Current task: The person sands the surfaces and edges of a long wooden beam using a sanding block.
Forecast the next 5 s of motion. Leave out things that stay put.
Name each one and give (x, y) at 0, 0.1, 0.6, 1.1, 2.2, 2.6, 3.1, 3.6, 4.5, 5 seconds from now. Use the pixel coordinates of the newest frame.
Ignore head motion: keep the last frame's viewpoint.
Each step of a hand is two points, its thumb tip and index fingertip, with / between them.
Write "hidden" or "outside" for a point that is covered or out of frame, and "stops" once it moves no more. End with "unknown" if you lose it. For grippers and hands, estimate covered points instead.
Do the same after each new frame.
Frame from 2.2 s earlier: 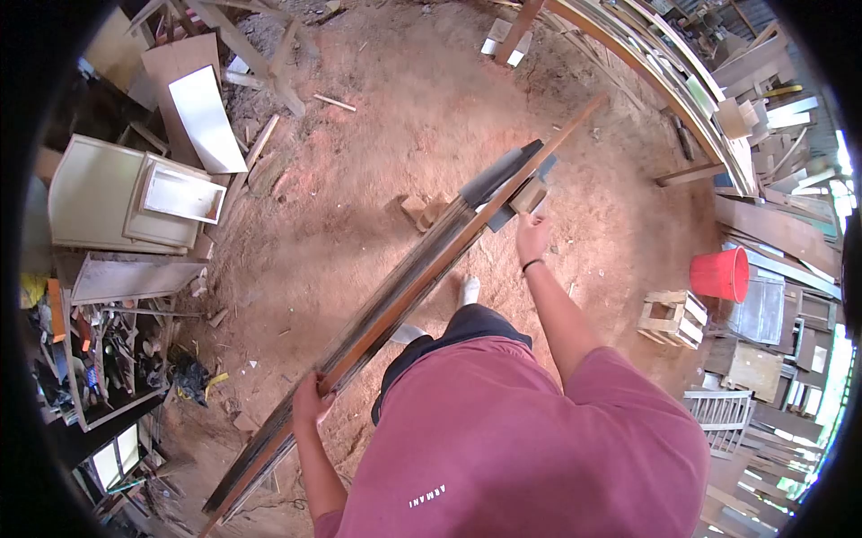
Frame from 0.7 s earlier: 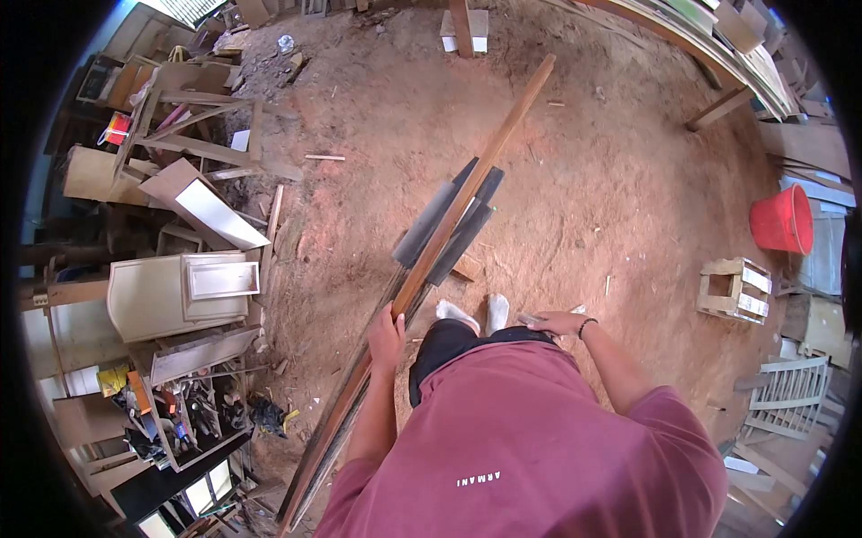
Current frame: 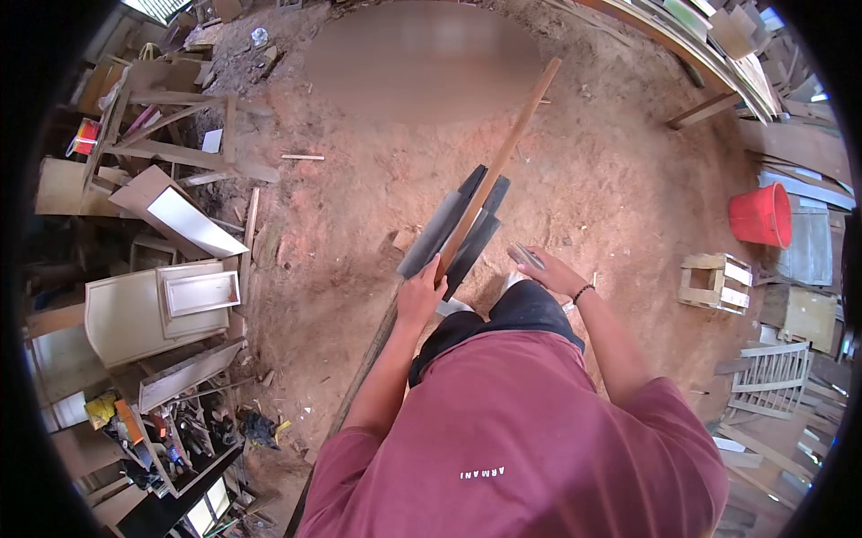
long wooden beam: (465, 226) (467, 219) (460, 212) (470, 211) (471, 219) (477, 216) (517, 136) (520, 132) (538, 105) (535, 106)
sanding block: (525, 258) (518, 253) (565, 252) (561, 248) (490, 165) (499, 145) (507, 136) (546, 74) stops
left hand: (444, 279)/(437, 254) (446, 273)/(437, 249) (432, 260)/(420, 244) (447, 267)/(433, 249) (453, 270)/(439, 253) (452, 281)/(435, 265) (505, 176)/(489, 162) (519, 152)/(505, 136) (541, 110)/(531, 94) (545, 113)/(531, 99)
right hand: (518, 267)/(523, 251) (515, 263)/(518, 246) (561, 261)/(562, 246) (558, 257)/(560, 239) (487, 181)/(488, 148) (504, 162)/(500, 132) (511, 153)/(506, 122) (546, 87)/(549, 65) (547, 92)/(541, 66) (550, 88)/(542, 64)

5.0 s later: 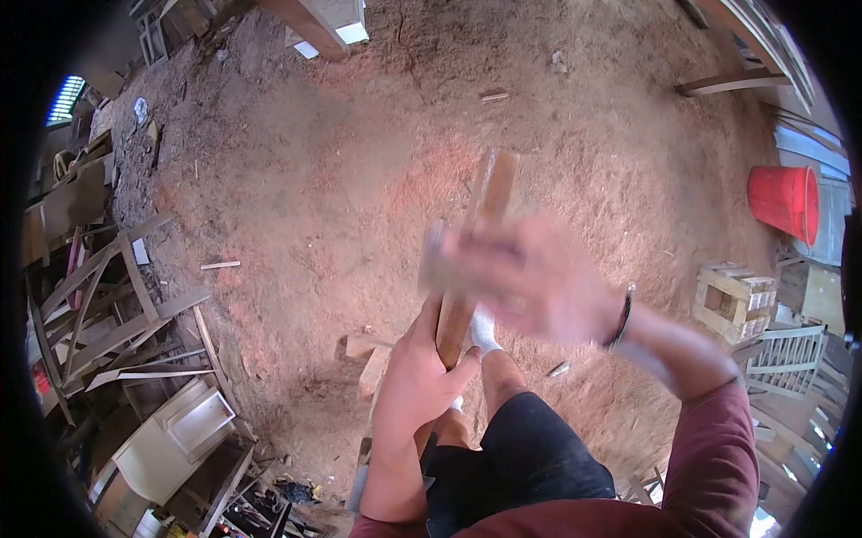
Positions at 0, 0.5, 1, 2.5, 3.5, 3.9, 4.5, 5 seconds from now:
long wooden beam: (454, 325) (459, 307) (456, 316) (451, 320) (446, 348) (446, 344) (442, 351) (434, 376)
sanding block: (465, 264) (508, 147) (470, 220) (451, 267) (420, 412) (419, 400) (417, 415) (474, 311)
left hand: (474, 355)/(445, 287) (471, 357)/(443, 299) (463, 352)/(446, 308) (465, 349)/(438, 308) (421, 456)/(406, 433) stops
right hand: (481, 298)/(445, 251) (500, 200)/(485, 132) (484, 260)/(453, 212) (472, 283)/(449, 231) (447, 424)/(403, 420) (434, 425)/(397, 417) (441, 422)/(399, 423) (476, 345)/(436, 324)

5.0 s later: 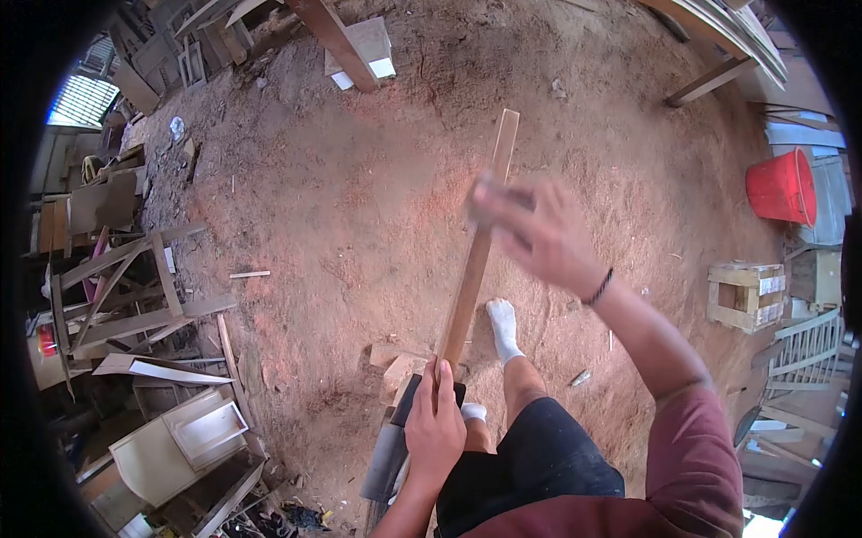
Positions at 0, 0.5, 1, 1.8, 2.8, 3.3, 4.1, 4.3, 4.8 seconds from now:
long wooden beam: (466, 299) (461, 310) (474, 264) (476, 268) (465, 295) (476, 245) (480, 310) (460, 363) (464, 308)
sanding block: (498, 206) (482, 252) (459, 298) (454, 302) (520, 162) (562, 213) (559, 288) (569, 249) (477, 206)
left hand: (452, 395)/(442, 361) (451, 395)/(442, 361) (450, 395)/(441, 361) (452, 395)/(443, 362) (458, 397)/(443, 363) (509, 341)/(473, 277) (546, 184)/(513, 117) (534, 228)/(495, 159) (480, 400)/(457, 346)
right hand: (502, 249)/(471, 207) (496, 273)/(470, 235) (483, 325)/(441, 303) (476, 320)/(445, 292) (518, 187)/(500, 149) (563, 215)/(562, 207) (559, 286)/(554, 281) (571, 248)/(571, 239) (482, 237)/(462, 205)

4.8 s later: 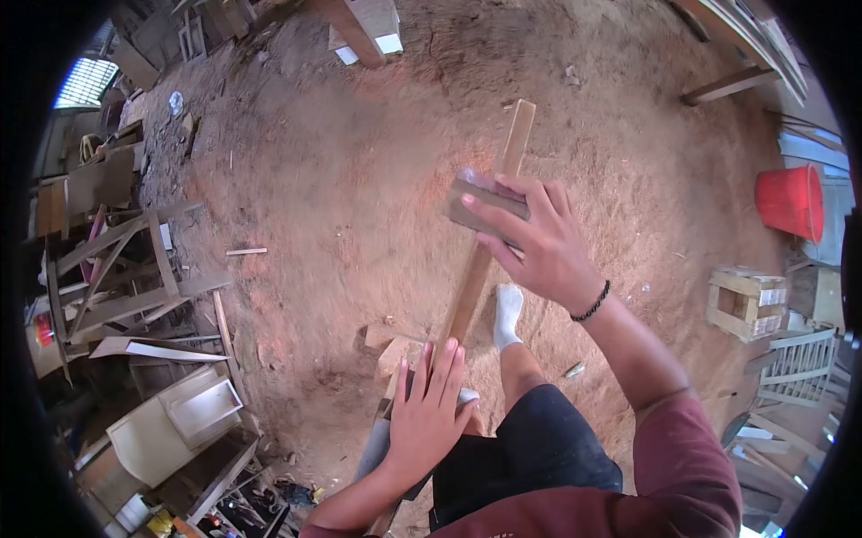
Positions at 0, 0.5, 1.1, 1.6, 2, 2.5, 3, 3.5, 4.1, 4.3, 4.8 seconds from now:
long wooden beam: (463, 309) (435, 382) (433, 385) (438, 379) (433, 392) (431, 396) (427, 407) (424, 420) (443, 375) (443, 372) (446, 358)
sanding block: (485, 207) (412, 443) (404, 470) (403, 466) (442, 339) (445, 339) (439, 355) (420, 396) (402, 448) (467, 296) (491, 241)
left hand: (475, 403)/(454, 350) (424, 492)/(408, 466) (414, 492)/(402, 475) (414, 494)/(403, 480) stops
right hand: (488, 240)/(468, 206) (428, 459)/(400, 451) (421, 478)/(396, 473) (418, 478)/(387, 473) (449, 362)/(421, 346) (450, 359)/(425, 342) (440, 376)/(420, 360) (428, 418)/(403, 404) (426, 450)/(394, 441) (465, 331)/(448, 298) (493, 274)/(479, 233)

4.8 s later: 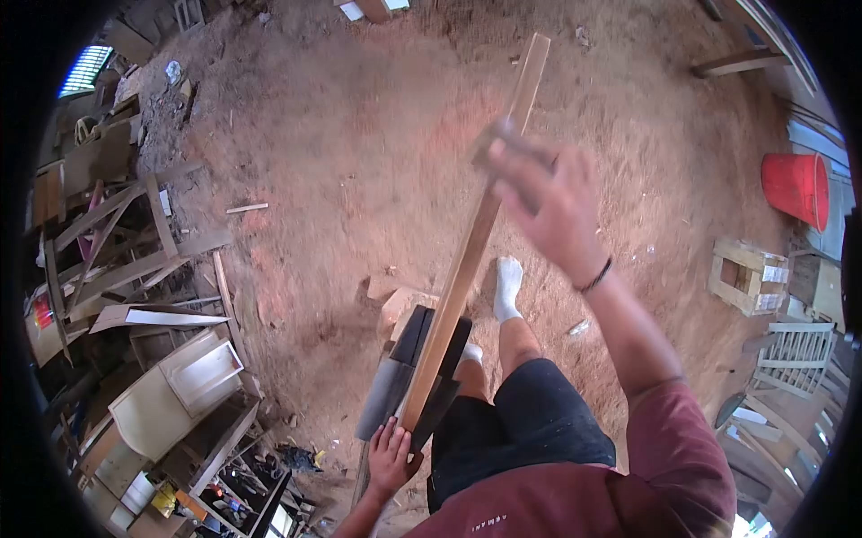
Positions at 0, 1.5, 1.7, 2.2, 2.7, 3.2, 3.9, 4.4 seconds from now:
long wooden beam: (454, 299) (426, 374) (437, 359) (427, 379) (420, 393) (419, 396) (412, 405) (422, 382)
sanding block: (509, 157) (423, 346) (388, 437) (381, 454) (386, 469) (386, 474) (398, 417) (380, 461)
left hand: (414, 448)/(407, 433) (404, 483)/(391, 468) (398, 484)/(386, 474) stops
right hand: (511, 193)/(498, 147) (425, 362)/(406, 351) (403, 446)/(380, 444) (398, 463)/(373, 464) (401, 469)/(380, 470) (400, 472)/(376, 476) (408, 426)/(387, 423) (388, 472)/(367, 469)

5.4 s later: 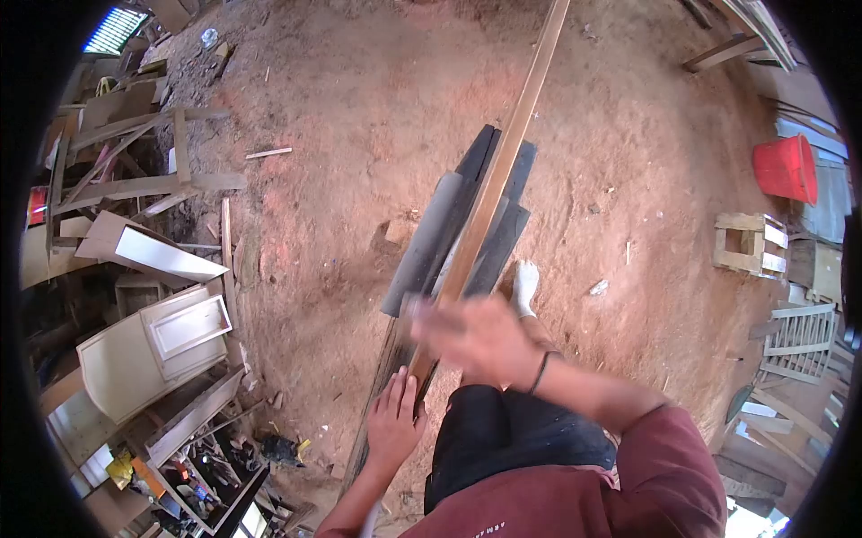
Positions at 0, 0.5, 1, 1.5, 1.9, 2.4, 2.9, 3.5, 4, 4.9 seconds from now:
long wooden beam: (469, 249) (452, 286) (468, 250) (478, 223) (492, 173) (487, 186) (487, 186) (487, 186) (487, 186) (461, 284)
sanding block: (431, 321) (470, 213) (528, 135) (572, 152) (602, 247) (609, 297) (617, 311) (609, 245) (569, 127) (423, 342)
left hand: (419, 404)/(411, 376) (420, 404)/(410, 377) (421, 403)/(413, 378) (463, 353)/(450, 308) (510, 250)/(498, 186) (571, 114)/(550, 53) (583, 27)/outside (576, 41)/outside (530, 213)/(514, 137) (427, 433)/(411, 399)
right hand: (446, 348)/(415, 332) (478, 241)/(459, 207) (487, 216)/(469, 187) (566, 167)/(571, 141) (598, 250)/(601, 239) (604, 299)/(607, 290) (613, 314)/(615, 308) (607, 247)/(608, 237) (565, 141)/(571, 113) (431, 370)/(410, 351)

